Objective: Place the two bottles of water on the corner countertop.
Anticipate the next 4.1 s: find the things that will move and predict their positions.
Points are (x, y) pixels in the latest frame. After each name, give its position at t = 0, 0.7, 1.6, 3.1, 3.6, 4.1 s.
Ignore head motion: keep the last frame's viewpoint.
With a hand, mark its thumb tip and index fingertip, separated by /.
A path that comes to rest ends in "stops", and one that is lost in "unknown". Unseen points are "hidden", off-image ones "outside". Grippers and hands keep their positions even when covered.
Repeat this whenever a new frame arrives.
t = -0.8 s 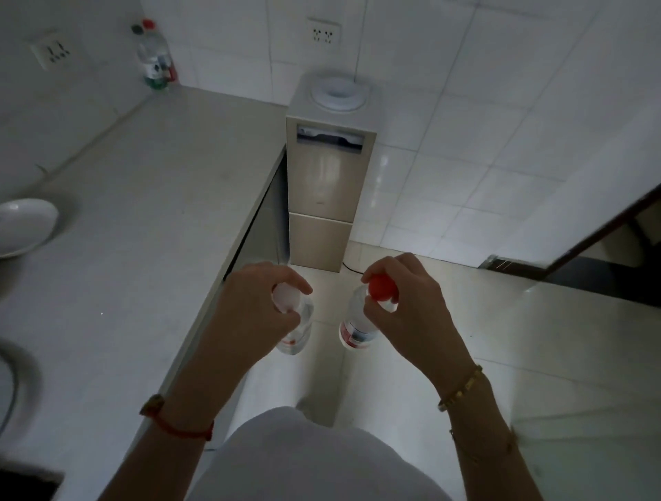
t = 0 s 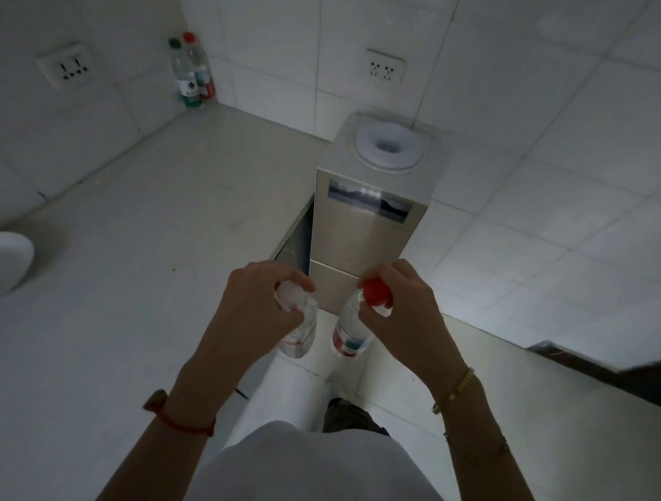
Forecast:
clear water bottle with white cap: (297, 322) (322, 186) (267, 119) (210, 68) stops
water bottle with red cap: (356, 323) (358, 186) (296, 120) (223, 61) stops
left hand: (298, 312)/(311, 291) (317, 185)/(325, 164) (265, 122)/(269, 104) (205, 64)/(207, 52) (200, 58)/(207, 50) (204, 61)/(205, 46)
right hand: (354, 306)/(360, 282) (354, 177)/(351, 162) (293, 113)/(288, 102) (217, 44)/(213, 39) (217, 51)/(211, 44) (213, 49)/(207, 40)

